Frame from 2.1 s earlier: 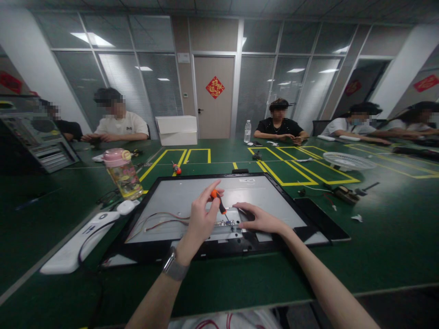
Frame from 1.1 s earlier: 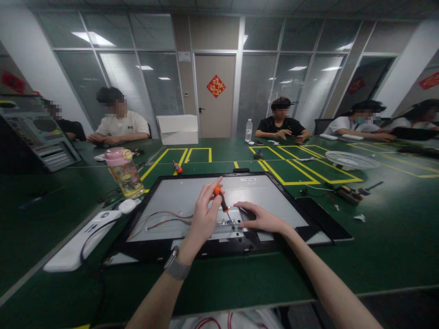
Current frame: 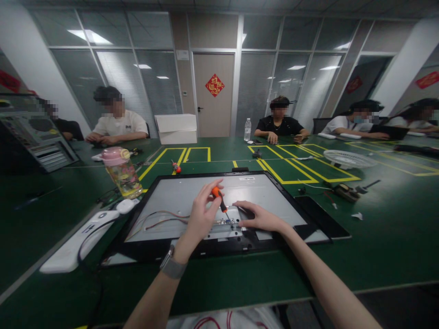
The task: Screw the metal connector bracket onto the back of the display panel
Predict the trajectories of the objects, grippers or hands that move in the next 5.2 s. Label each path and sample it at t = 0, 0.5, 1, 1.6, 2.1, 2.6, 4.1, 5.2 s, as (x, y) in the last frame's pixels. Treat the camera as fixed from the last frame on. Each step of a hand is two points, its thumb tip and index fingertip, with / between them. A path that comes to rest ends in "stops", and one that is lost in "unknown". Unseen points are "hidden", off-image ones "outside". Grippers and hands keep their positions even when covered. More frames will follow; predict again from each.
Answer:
orange and black screwdriver: (222, 204) (221, 205) (223, 202) (221, 203) (222, 202) (193, 200) (187, 209) hidden
left hand: (219, 196)/(223, 181) (224, 197)/(222, 186) (219, 194)/(224, 181) (221, 197)/(221, 180) (221, 198)/(221, 181) (195, 192)/(187, 178) (181, 213)/(193, 212) (207, 220)/(209, 203)

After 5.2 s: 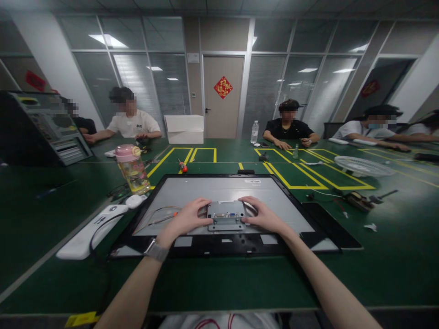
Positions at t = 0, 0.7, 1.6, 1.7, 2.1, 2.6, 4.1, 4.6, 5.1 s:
orange and black screwdriver: hidden (198, 211) (192, 214) (193, 211) (226, 208) (260, 192) (258, 194) stops
left hand: (212, 220)/(214, 203) (210, 227)/(211, 202) (194, 218)/(197, 215) (195, 212)/(199, 211) (233, 196)/(229, 189) (212, 220)/(213, 225) (216, 230)/(217, 234) (213, 230)/(214, 234) (205, 231)/(211, 236)
right hand: (243, 219)/(237, 201) (243, 226)/(238, 208) (243, 227)/(239, 206) (243, 216)/(239, 201) (232, 212)/(227, 204) (260, 190)/(257, 191) (257, 193)/(255, 193) stops

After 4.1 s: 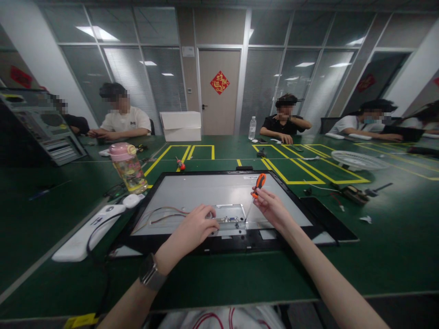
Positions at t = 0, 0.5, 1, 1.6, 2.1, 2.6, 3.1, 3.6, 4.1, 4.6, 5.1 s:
left hand: (215, 227)/(217, 231) (212, 227)/(214, 232) (205, 229)/(210, 233) (204, 230)/(210, 234) (205, 229)/(210, 234) (206, 231)/(208, 234) (210, 226)/(215, 227) (210, 229)/(216, 232) (214, 227)/(213, 232) stops

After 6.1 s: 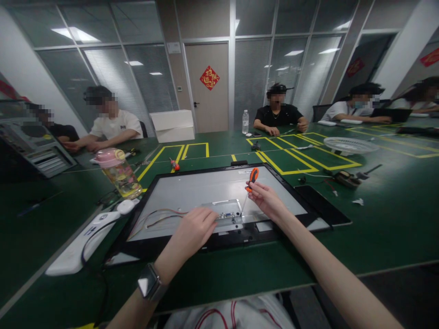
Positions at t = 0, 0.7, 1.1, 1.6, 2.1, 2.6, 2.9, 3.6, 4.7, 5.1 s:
orange and black screwdriver: (250, 185) (253, 183) (252, 184) (247, 188) (251, 185) (249, 187) (247, 188) (245, 189) (242, 191) (245, 188)
left hand: (216, 223)/(218, 220) (230, 224)/(235, 226) (230, 223)/(235, 225) (210, 205)/(216, 204) (230, 225)/(237, 224) (230, 225)/(236, 225) (223, 215)/(228, 214) (218, 210)/(222, 210) (210, 205)/(216, 197) (223, 216)/(227, 218)
right hand: (250, 183)/(247, 184) (252, 181)/(249, 182) (251, 183)/(249, 183) (244, 189)/(247, 192) (248, 186)/(250, 187) (246, 187)/(248, 189) (244, 189)/(247, 191) (241, 191)/(246, 194) (238, 197)/(243, 177) (242, 193)/(249, 172)

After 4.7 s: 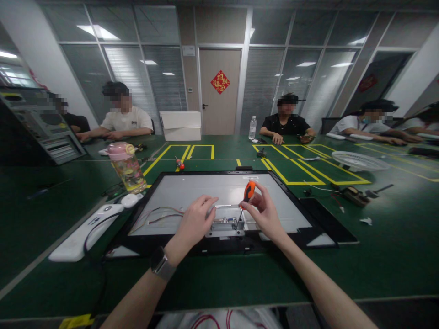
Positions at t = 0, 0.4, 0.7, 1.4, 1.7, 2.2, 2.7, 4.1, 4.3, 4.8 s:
orange and black screwdriver: (247, 197) (251, 194) (259, 190) (256, 191) (256, 193) (252, 195) (253, 196) (243, 198) (245, 199) (246, 198)
left hand: (214, 208)/(220, 200) (225, 221)/(229, 223) (232, 227)/(232, 230) (235, 227)/(234, 229) (234, 226)/(235, 231) (222, 211)/(225, 213) (216, 208)/(219, 211) (212, 204)/(217, 204) (207, 206)/(215, 207) (207, 206)/(215, 207)
right hand: (243, 203)/(249, 183) (247, 199)/(255, 179) (256, 192)/(267, 175) (254, 193)/(265, 176) (255, 193)/(264, 179) (250, 197)/(260, 181) (250, 198)/(260, 182) (247, 189)/(240, 182) (246, 190)/(243, 180) (251, 187)/(247, 181)

